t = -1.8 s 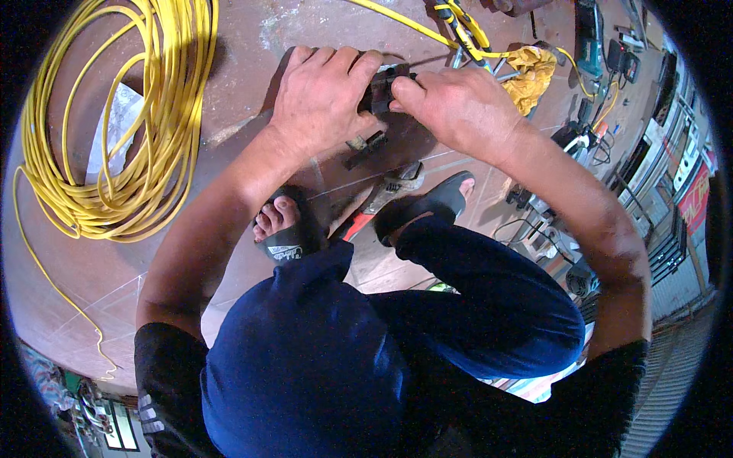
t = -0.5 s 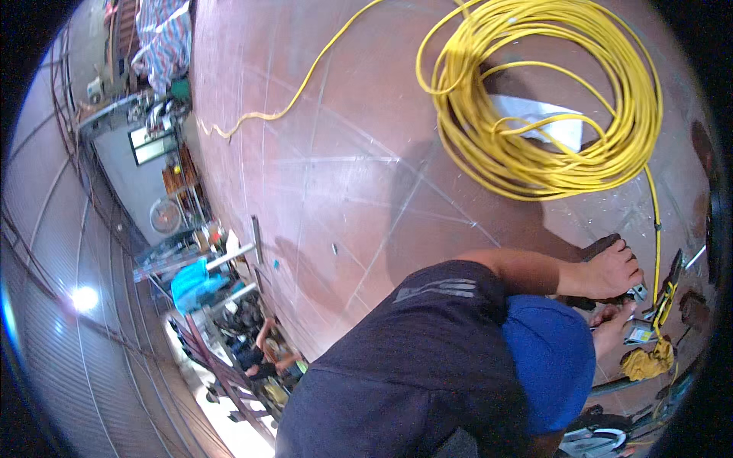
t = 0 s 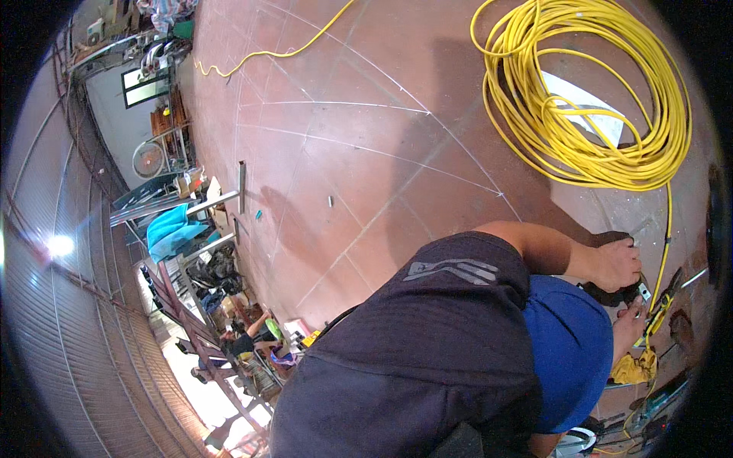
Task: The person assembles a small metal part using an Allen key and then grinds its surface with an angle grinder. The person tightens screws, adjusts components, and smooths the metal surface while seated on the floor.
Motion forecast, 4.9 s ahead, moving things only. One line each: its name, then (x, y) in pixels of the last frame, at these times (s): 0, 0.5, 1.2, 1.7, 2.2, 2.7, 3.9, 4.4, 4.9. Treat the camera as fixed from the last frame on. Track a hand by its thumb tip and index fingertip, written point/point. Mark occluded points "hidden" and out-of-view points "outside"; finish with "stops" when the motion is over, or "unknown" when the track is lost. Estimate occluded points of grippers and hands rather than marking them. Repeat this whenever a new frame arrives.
metal block assembly with shaft and black collet nut: (639, 291) (632, 291) (630, 278) (632, 279) (630, 273) (631, 272) (625, 294) (621, 309) (623, 302)
silver Allen key: hidden hidden (611, 312) (603, 317) (603, 325) hidden (627, 312) (611, 323) hidden
left hand: (618, 287)/(627, 279) (608, 282)/(616, 273) (612, 275)/(626, 263) (613, 272)/(628, 261) (613, 267)/(627, 256) (615, 269)/(630, 256) (613, 304)/(632, 278) (618, 296)/(624, 292) (619, 288)/(623, 282)
right hand: (639, 295)/(634, 305) (622, 305)/(632, 304) (625, 298)/(642, 297) (630, 295)/(641, 308) (630, 313)/(619, 307) (642, 332)/(637, 330) (623, 323)/(630, 322) (606, 334)/(607, 332) (622, 318)/(612, 301)

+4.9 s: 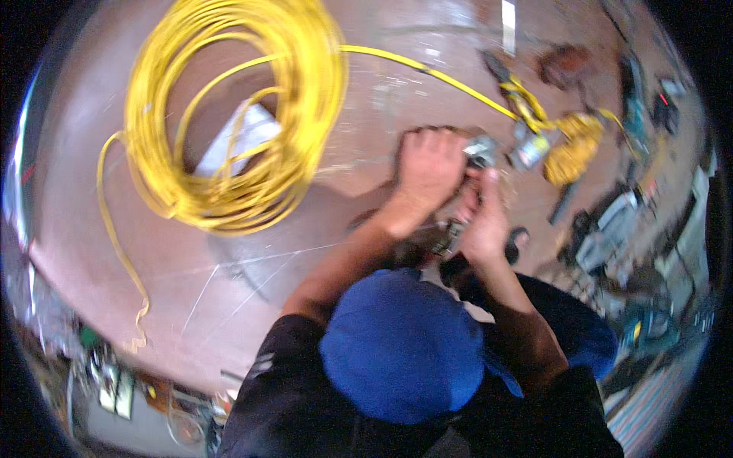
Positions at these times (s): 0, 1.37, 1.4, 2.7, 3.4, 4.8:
metal block assembly with shaft and black collet nut: (478, 155) (467, 141) (467, 137) (476, 159) (486, 172) (429, 147)
silver Allen key: hidden (485, 159) (485, 154) (487, 176) (488, 184) (453, 134)
left hand: (458, 154)/(455, 145) (454, 162)/(456, 121) (455, 161)/(457, 120) (459, 160)/(461, 134) (467, 171)/(469, 155) (415, 189)/(401, 158)
right hand: (491, 170)/(465, 174) (485, 168)/(487, 157) (485, 166)/(487, 155) (488, 190)/(505, 174) (482, 191)/(501, 216) (428, 170)/(449, 131)

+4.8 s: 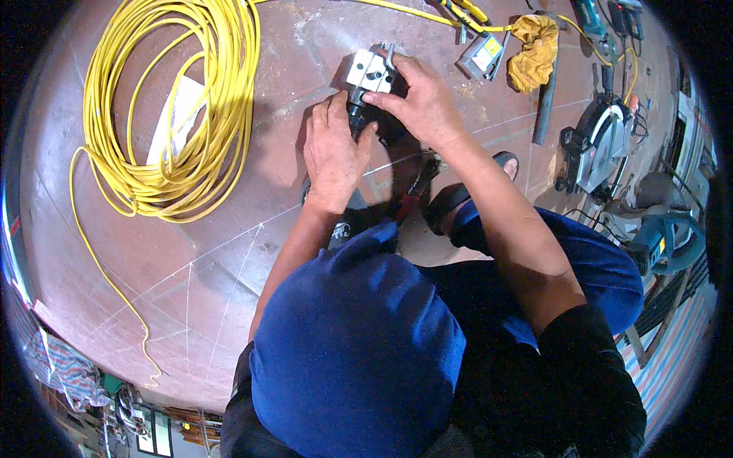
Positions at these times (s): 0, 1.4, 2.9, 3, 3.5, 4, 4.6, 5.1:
metal block assembly with shaft and black collet nut: (369, 76) (370, 72) (357, 99) (356, 104) (357, 102) (354, 101) (358, 104) (356, 120)
silver Allen key: (391, 55) (391, 55) (379, 68) (379, 73) (383, 71) (380, 77) stops
left hand: (368, 125)/(342, 94) (365, 102)/(344, 89) (386, 135)/(375, 113) (390, 148)/(380, 122) (383, 142)/(374, 120) (366, 129)/(364, 114) (378, 135)/(367, 122) (285, 92)/(348, 75)
right hand: (373, 99)/(386, 54) (377, 97)/(388, 54) (344, 116)/(356, 80) (347, 122)/(351, 84) (350, 121)/(357, 83) (340, 120)/(362, 84) (349, 118)/(358, 89) (355, 105)/(345, 75)

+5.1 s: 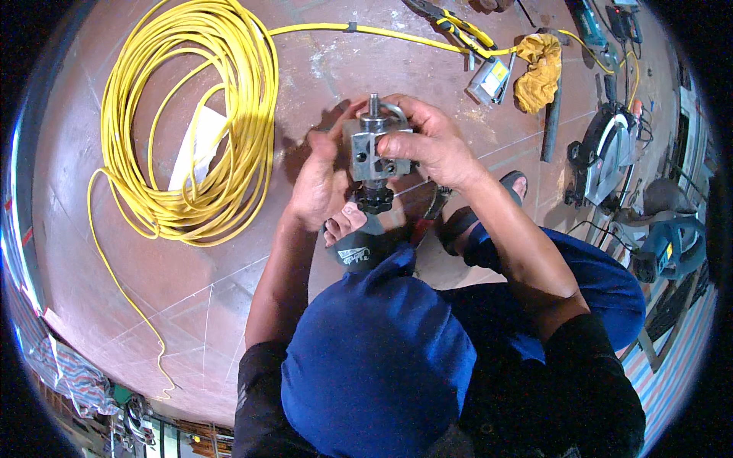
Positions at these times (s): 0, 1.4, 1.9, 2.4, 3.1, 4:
metal block assembly with shaft and black collet nut: (376, 155) (358, 157) (346, 151) (355, 153) (340, 129) (324, 105)
silver Allen key: (396, 112) (373, 112) (377, 155) (388, 172) (410, 137) (366, 106)
left hand: (309, 129)/(365, 108) (327, 122)/(360, 118) (315, 112)/(348, 107) (338, 112)/(370, 108) (311, 91)/(337, 84) (305, 71)/(313, 72)
right hand: (375, 142)/(363, 110) (384, 123)/(394, 122) (387, 181)/(388, 149) (410, 188)/(417, 168) (395, 158)/(418, 106) (377, 108)/(362, 136)

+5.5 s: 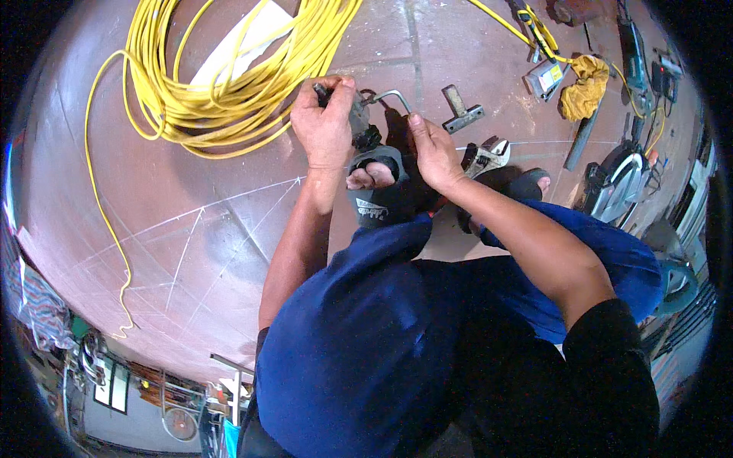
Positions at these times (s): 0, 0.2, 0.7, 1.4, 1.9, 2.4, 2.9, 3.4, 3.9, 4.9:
metal block assembly with shaft and black collet nut: (357, 117) (361, 117) (386, 98) (377, 59) (404, 77) (445, 110) (448, 124) (452, 125) (376, 96) (434, 66)
silver Allen key: (404, 105) (408, 105) (445, 128) (452, 49) (472, 82) (485, 78) (498, 75) (492, 93) (420, 86) (447, 112)
left hand: (347, 82)/(342, 87) (344, 84)/(341, 89) (372, 75)/(366, 77) (380, 24)/(374, 33) (422, 67)/(411, 56) (443, 67)/(461, 74) (437, 66)/(472, 85) (450, 74)/(469, 85) (350, 52)/(377, 58) (437, 104)/(428, 106)
right hand: (413, 112)/(412, 136) (415, 113)/(416, 138) (433, 116)/(428, 133) (381, 142)/(408, 128) outside/(463, 14) (482, 69)/(489, 35) (512, 107)/(516, 52) (495, 112)/(505, 74) (411, 102)/(431, 101) (457, 31)/(428, 49)

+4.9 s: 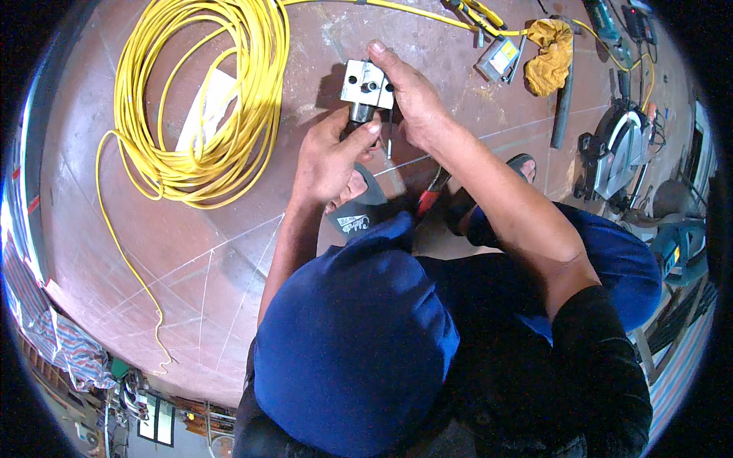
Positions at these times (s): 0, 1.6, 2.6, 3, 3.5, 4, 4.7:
metal block assembly with shaft and black collet nut: (366, 88) (370, 95) (368, 97) (371, 96) (362, 102) stops
silver Allen key: (391, 128) (393, 59) (389, 59) (393, 59) (386, 65) (375, 63) (375, 69)
left hand: (376, 124)/(375, 127) (387, 121)/(377, 137) (379, 124)/(381, 134) (382, 124)/(376, 133) (375, 129)/(365, 139) (369, 132)/(355, 127) (371, 133)/(358, 130)
right hand: (375, 47)/(360, 72) (362, 71)/(366, 86) (361, 72)/(357, 85) (362, 73)/(371, 93) (353, 81)/(361, 95) (388, 53)/(364, 83) (382, 58)/(359, 90)

